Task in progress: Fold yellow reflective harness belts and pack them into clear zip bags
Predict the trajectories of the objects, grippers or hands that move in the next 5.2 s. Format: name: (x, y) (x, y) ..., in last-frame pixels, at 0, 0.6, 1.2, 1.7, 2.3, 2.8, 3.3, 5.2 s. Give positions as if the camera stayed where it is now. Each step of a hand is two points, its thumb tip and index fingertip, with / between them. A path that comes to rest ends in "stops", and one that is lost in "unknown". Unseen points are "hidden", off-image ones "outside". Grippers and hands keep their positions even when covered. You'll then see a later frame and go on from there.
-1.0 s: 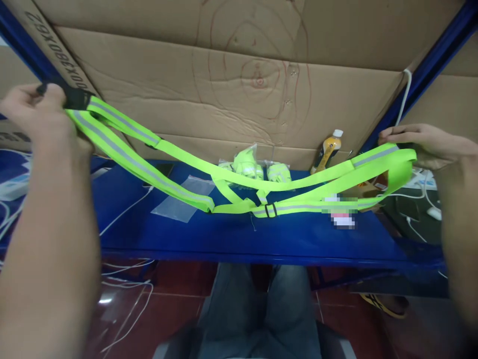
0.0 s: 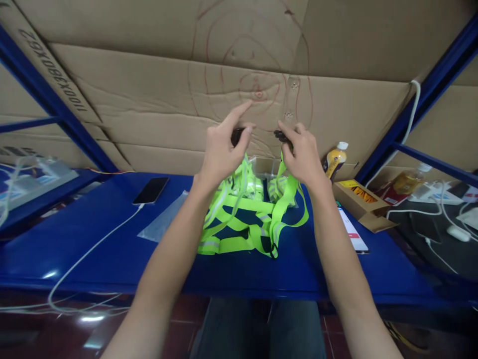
yellow reflective harness belt: (250, 211) (255, 212) (254, 212) (259, 207) (257, 203) (256, 202) (255, 196) (259, 184)
left hand: (256, 131)/(253, 105) (268, 159)/(266, 121) (262, 159)/(266, 121) (277, 173)/(279, 148) (269, 148)/(267, 145) (269, 162)/(268, 159) (260, 161)/(260, 157) (266, 163)/(254, 164)
right hand: (283, 142)/(273, 121) (266, 154)/(264, 145) (260, 171)/(253, 153) (278, 158)/(282, 154) (278, 153)/(263, 145) (274, 168)/(273, 170) (266, 168)/(254, 159) (280, 168)/(286, 171)

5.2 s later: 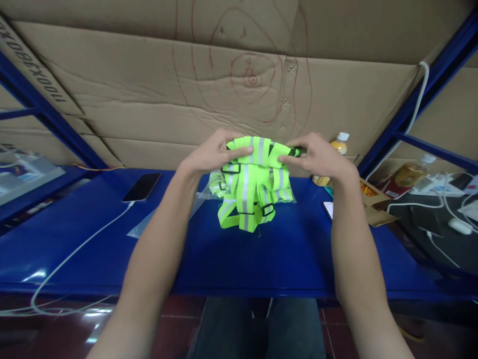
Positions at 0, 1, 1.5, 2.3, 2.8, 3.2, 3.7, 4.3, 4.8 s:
yellow reflective harness belt: (254, 177) (255, 173) (260, 170) (256, 167) (257, 154) (251, 157) (267, 161) (253, 154) (260, 154)
left hand: (260, 154)/(247, 156) (260, 134)/(254, 157) (262, 169)/(265, 148) (253, 178)/(256, 162) (262, 136)/(256, 155) (255, 162)/(252, 151) (270, 174)/(267, 156) (261, 159)/(259, 155) (266, 178)/(262, 158)
right hand: (276, 160)/(283, 163) (274, 148)/(268, 152) (263, 170)/(271, 168) (260, 179)/(260, 166) (271, 153)/(256, 144) (255, 166)/(241, 140) (263, 176)/(278, 170) (262, 160)/(245, 146) (255, 174)/(256, 147)

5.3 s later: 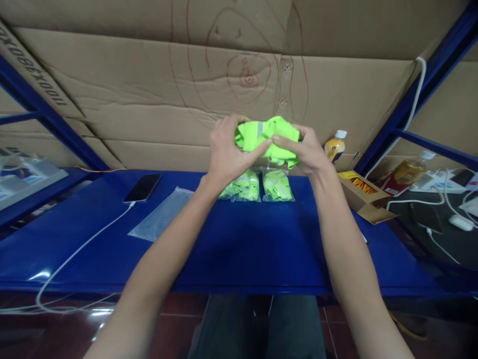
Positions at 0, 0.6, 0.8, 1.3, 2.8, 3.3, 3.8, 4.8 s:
yellow reflective harness belt: (267, 140) (253, 136) (254, 141) (263, 181) (267, 195) (269, 190) (269, 192) (272, 193)
clear zip bag: (162, 214) (162, 214) (162, 214) (162, 214) (162, 214) (166, 205) (170, 196) (223, 186)
left hand: (271, 145)/(258, 131) (261, 126)/(258, 128) (261, 130)/(261, 131) (261, 172)/(271, 172) (256, 178)/(270, 172) unknown
right hand: (268, 138)/(268, 138) (253, 136)/(261, 124) (268, 125)/(263, 123) unknown

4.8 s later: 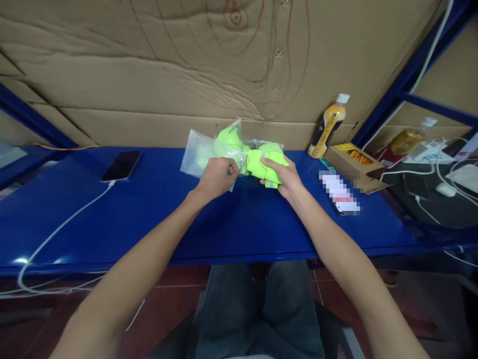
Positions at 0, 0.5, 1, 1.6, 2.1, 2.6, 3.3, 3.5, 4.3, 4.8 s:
yellow reflective harness belt: (267, 166) (265, 166) (265, 168) (264, 168) (264, 168) (265, 167) (272, 159) (270, 159) (253, 174) (252, 176)
clear zip bag: (211, 157) (213, 160) (212, 160) (210, 162) (208, 164) (208, 164) (218, 160) (222, 159) (216, 168) (218, 168)
left hand: (237, 174)/(238, 176) (236, 187)/(238, 190) (238, 186)/(237, 189) (242, 180)/(235, 185) (244, 178)/(238, 180) (245, 177)/(240, 181) unknown
right hand: (258, 157)/(267, 155) (256, 159)/(266, 156) (256, 160)/(265, 156) (255, 160)/(265, 156) (255, 160)/(265, 156) (256, 158)/(266, 156) (264, 149)/(272, 146) (262, 150)/(271, 145) (245, 179)/(241, 162) (245, 184)/(238, 157)

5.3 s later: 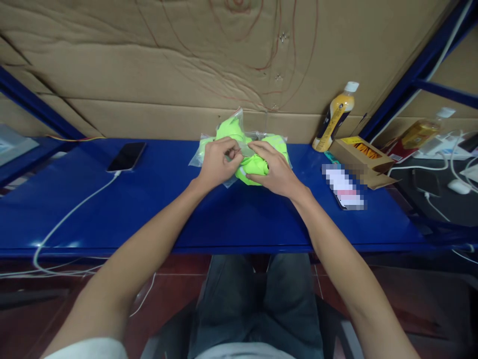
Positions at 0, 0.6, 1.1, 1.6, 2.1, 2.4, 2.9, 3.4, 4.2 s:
yellow reflective harness belt: (254, 170) (249, 174) (251, 167) (249, 167) (268, 165) (273, 177) (303, 152) (271, 156) (265, 161)
clear zip bag: (221, 158) (214, 143) (228, 134) (229, 140) (236, 146) (239, 161) (237, 157) (228, 162) (218, 160)
left hand: (238, 155)/(236, 158) (235, 147)/(229, 153) (226, 150)/(220, 139) (227, 142)/(226, 124) (251, 177)/(250, 124) (246, 186)/(251, 137) (240, 176)/(244, 144) (252, 178)/(249, 153) (262, 180)/(256, 148)
right hand: (249, 176)/(240, 147) (244, 180)/(237, 148) (248, 175)/(242, 141) (255, 173)/(239, 145) (259, 172)/(255, 147) (267, 186)/(257, 166) (290, 154)/(293, 132) (259, 160)/(268, 142) (248, 160)/(263, 148)

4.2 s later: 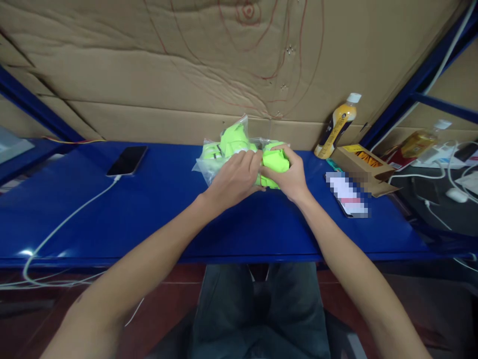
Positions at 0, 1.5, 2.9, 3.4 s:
yellow reflective harness belt: (272, 168) (260, 169) (263, 167) (259, 179)
clear zip bag: (224, 166) (229, 170) (222, 159) (234, 179)
left hand: (267, 186)/(262, 154) (251, 182)/(249, 162) (255, 176)/(254, 153) (249, 187)/(254, 172)
right hand: (256, 167)/(270, 155) (258, 172)/(261, 162) (253, 169)/(260, 160) (249, 182)/(256, 180)

